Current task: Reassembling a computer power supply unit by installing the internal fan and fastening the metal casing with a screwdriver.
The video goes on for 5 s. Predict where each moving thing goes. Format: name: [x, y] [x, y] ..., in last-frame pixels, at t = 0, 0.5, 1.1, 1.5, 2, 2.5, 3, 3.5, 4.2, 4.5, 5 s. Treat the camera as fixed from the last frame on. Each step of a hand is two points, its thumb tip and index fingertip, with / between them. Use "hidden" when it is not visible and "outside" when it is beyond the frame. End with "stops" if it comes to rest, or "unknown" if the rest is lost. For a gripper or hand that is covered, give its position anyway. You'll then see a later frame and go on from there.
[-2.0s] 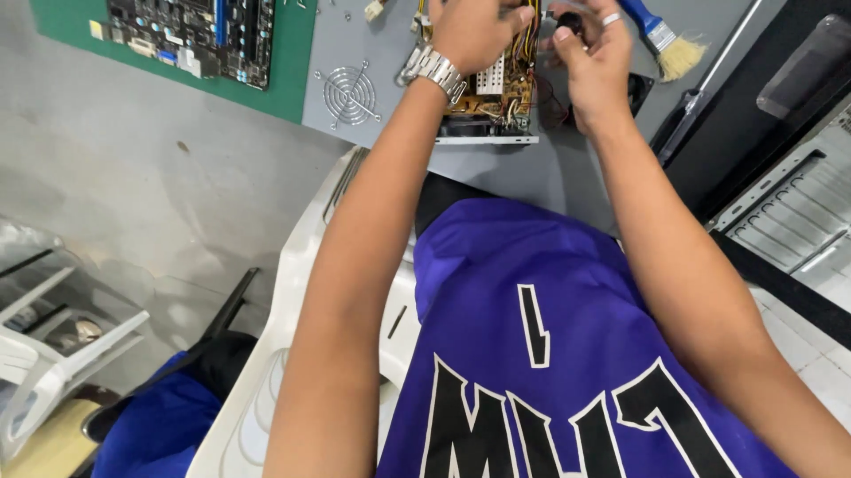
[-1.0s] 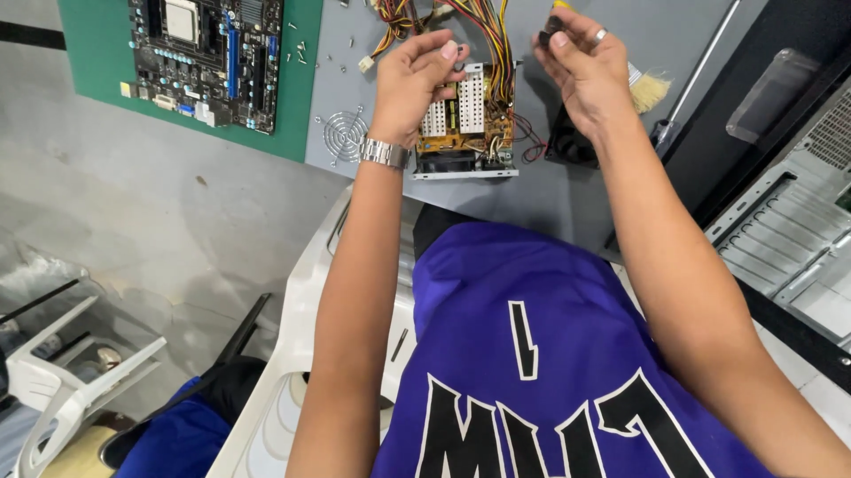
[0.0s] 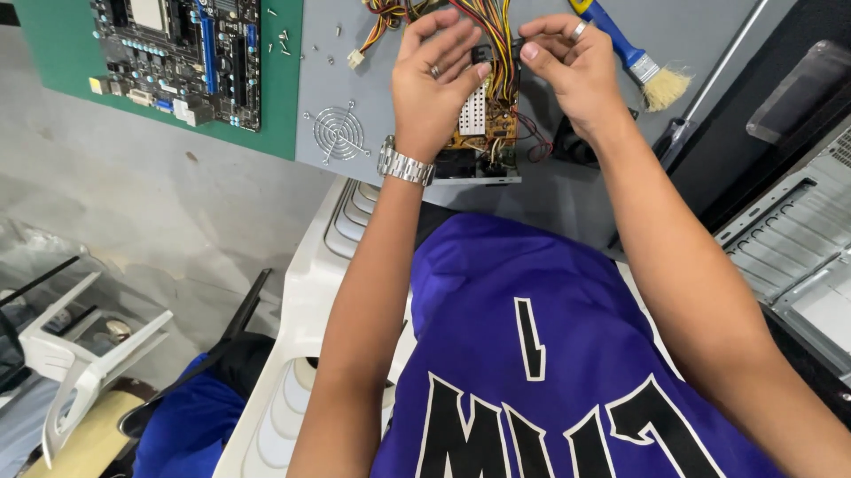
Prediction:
small black cable grommet: [519, 49] hidden hidden hidden [493, 61] [508, 62] [512, 58] [509, 61] stops
left hand: [488, 65]/[469, 24] [482, 52]/[477, 34] [477, 39]/[475, 26] [493, 36]/[481, 48] [493, 67]/[487, 43] [500, 63]/[493, 43] [502, 59]/[492, 52] [496, 63]/[474, 75] [490, 65]/[460, 79] [493, 62]/[452, 71] [495, 60]/[455, 71]
right hand: [524, 50]/[526, 33] [493, 59]/[518, 40] [516, 53]/[522, 42] [501, 65]/[520, 48] [497, 65]/[517, 41] [494, 66]/[521, 40] [496, 67]/[522, 46] stops

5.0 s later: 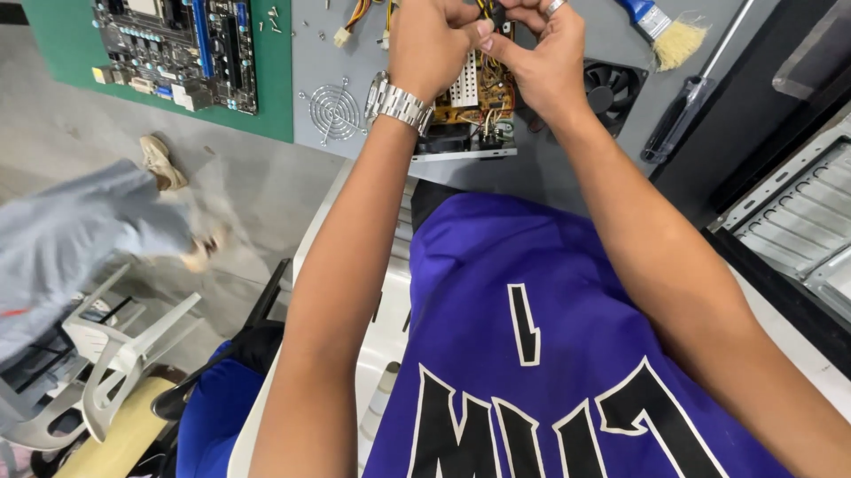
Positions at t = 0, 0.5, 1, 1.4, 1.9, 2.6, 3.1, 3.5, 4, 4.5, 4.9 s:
open power supply unit with coloured cables: [472, 97] [455, 98] [445, 96] [453, 120] [450, 112] [472, 120] [459, 113] [466, 118] [467, 116] [466, 115] [460, 114]
small black cable grommet: [500, 25] [501, 26] [500, 32] [499, 36] [497, 41] [491, 41] [478, 47] [484, 42] stops
left hand: [487, 23]/[442, 36] [501, 29]/[476, 7] [505, 17]/[505, 28] [502, 44]/[493, 51] [492, 39]/[487, 37] [477, 49]/[467, 36] [467, 65]/[464, 25] [477, 55]/[453, 22] [480, 42]/[468, 26] [477, 46]/[465, 30] [472, 52]/[470, 30]
right hand: [479, 34]/[504, 5] [477, 37]/[506, 5] [486, 29]/outside [501, 56]/[533, 8] [482, 50]/[506, 27] [473, 59]/[485, 20] [473, 51]/[484, 13] [475, 52]/[488, 10] [475, 54]/[488, 12] [470, 57]/[485, 16] [473, 53]/[489, 21]

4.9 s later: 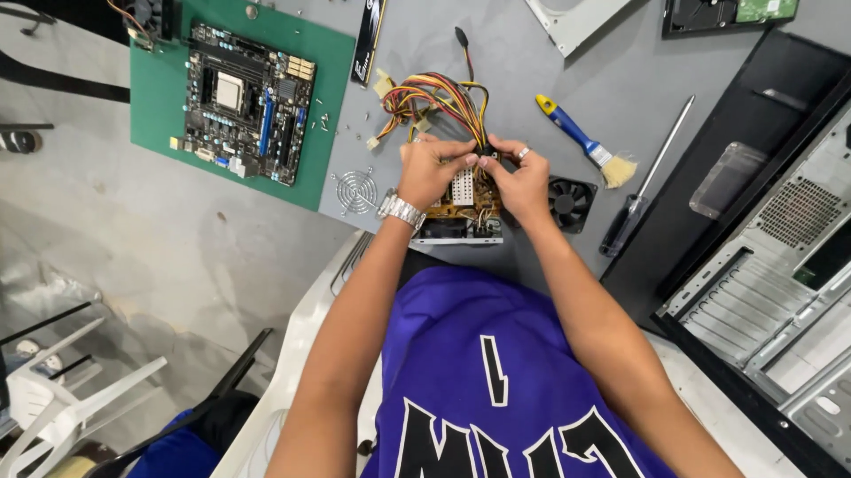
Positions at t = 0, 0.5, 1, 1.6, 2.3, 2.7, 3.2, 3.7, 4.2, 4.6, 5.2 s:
open power supply unit with coloured cables: [464, 199] [459, 197] [461, 198] [462, 198] [463, 200] [451, 203] [452, 205] [445, 200] [447, 199] [451, 201] [456, 200]
left hand: [477, 157]/[477, 142] [478, 157]/[477, 146] [480, 155]/[479, 143] [484, 154]/[478, 142] [473, 160]/[481, 155] [488, 163]/[494, 152] [505, 142]/[500, 150] [492, 149]/[478, 162] [498, 150]/[482, 163] [504, 152]/[479, 170] [507, 155]/[489, 155]
right hand: [477, 158]/[490, 139] [485, 156]/[490, 137] [486, 154]/[490, 138] [479, 166]/[491, 138] [483, 164]/[492, 144] [485, 168]/[499, 154] [480, 165]/[492, 161] [487, 167]/[504, 164] [490, 166]/[503, 157] [489, 164]/[498, 167] [492, 174]/[498, 168]

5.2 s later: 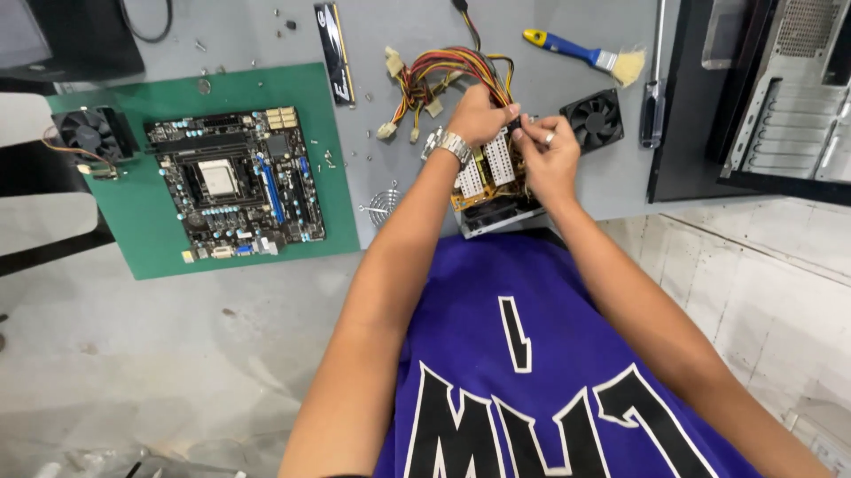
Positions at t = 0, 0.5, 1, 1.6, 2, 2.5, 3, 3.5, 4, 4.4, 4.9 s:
open power supply unit with coloured cables: [489, 173] [491, 180] [497, 182] [492, 180] [498, 169] [488, 174] [503, 178] [504, 183] [486, 163] stops
small black cable grommet: [516, 122] [515, 125] [513, 131] [510, 138] [512, 140] [516, 143] [520, 146] [527, 126] stops
blue and yellow paintbrush: [585, 54] [585, 54] [585, 54] [585, 54] [585, 54] [585, 54] [585, 54] [585, 54] [579, 35] [587, 26] [585, 47]
left hand: [517, 107]/[499, 116] [506, 117]/[502, 126] [507, 149]/[498, 124] [509, 139]/[493, 133] [510, 119]/[496, 114] [513, 119]/[513, 110] [513, 157]/[503, 130] [522, 157]/[505, 131] [502, 215]/[506, 208] [498, 209]/[497, 199] [424, 143]/[416, 118]
right hand: [518, 130]/[519, 123] [511, 134]/[515, 121] [519, 144]/[510, 124] [511, 149]/[507, 125] [512, 150]/[512, 125] [514, 148]/[523, 120] [520, 161]/[517, 126] [532, 144]/[543, 91] [587, 42]/[594, 30] [589, 42]/[599, 20] [594, 229]/[607, 213]

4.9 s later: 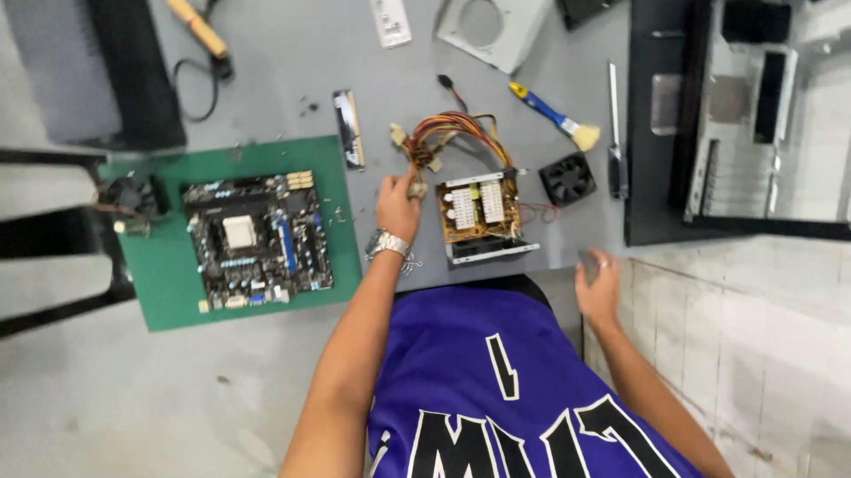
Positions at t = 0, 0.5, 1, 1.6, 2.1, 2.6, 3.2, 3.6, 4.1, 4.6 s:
long black-handled screwdriver: [616, 141] [616, 141] [605, 146] [608, 137] [612, 116] [675, 141] [644, 235] [600, 208] [598, 196] [601, 204]
left hand: [421, 195]/[413, 174] [404, 231]/[406, 224] [380, 301]/[379, 293] [292, 365]/[319, 352] [338, 327]/[336, 336] [359, 274]/[353, 265] [398, 270]/[381, 239] [456, 265]/[452, 235] [486, 251]/[481, 233] [485, 252]/[476, 229]
right hand: [578, 266]/[587, 251] [607, 233]/[629, 211] [604, 196]/[634, 172] [601, 181]/[630, 147] [624, 146]/[646, 128] [710, 124]/[719, 133] [654, 179]/[689, 173] [597, 192]/[617, 164] [593, 190]/[620, 152] [571, 177]/[588, 171]

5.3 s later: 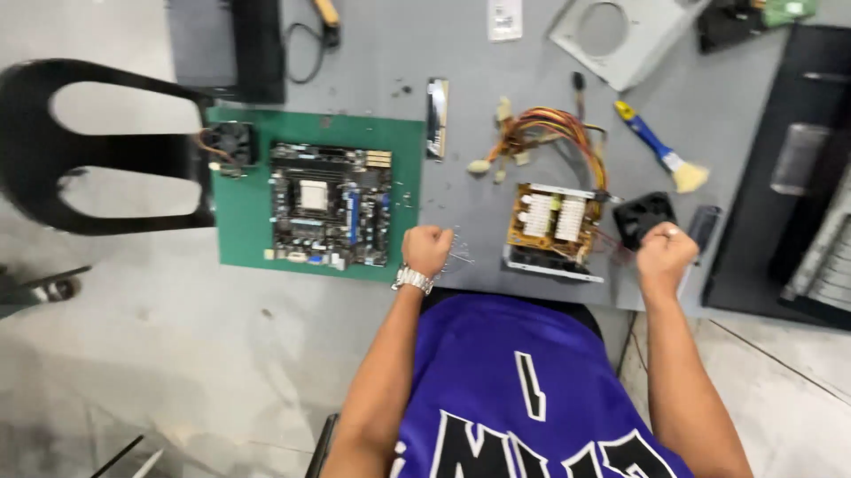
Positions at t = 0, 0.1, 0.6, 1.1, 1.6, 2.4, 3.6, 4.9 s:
black square cooling fan: [644, 219] [644, 219] [644, 219] [643, 217] [642, 216] [720, 200] [647, 223] [553, 204]
grey metal cover with round fan hole: [622, 33] [622, 33] [612, 25] [585, 215] [495, 283] [524, 297] [549, 350] [554, 312]
left hand: [446, 234]/[433, 252] [439, 234]/[426, 253] [465, 265]/[454, 233] [451, 203]/[513, 218] [443, 244]/[452, 244] [493, 268]/[478, 241] [527, 315]/[501, 297] [520, 288]/[496, 245]
right hand: [658, 244]/[643, 241] [662, 235]/[650, 229] [635, 66]/[640, 77] [654, 199]/[645, 191] [642, 230]/[683, 219] [734, 210]/[745, 201] [662, 219]/[670, 197] [559, 192]/[557, 171]

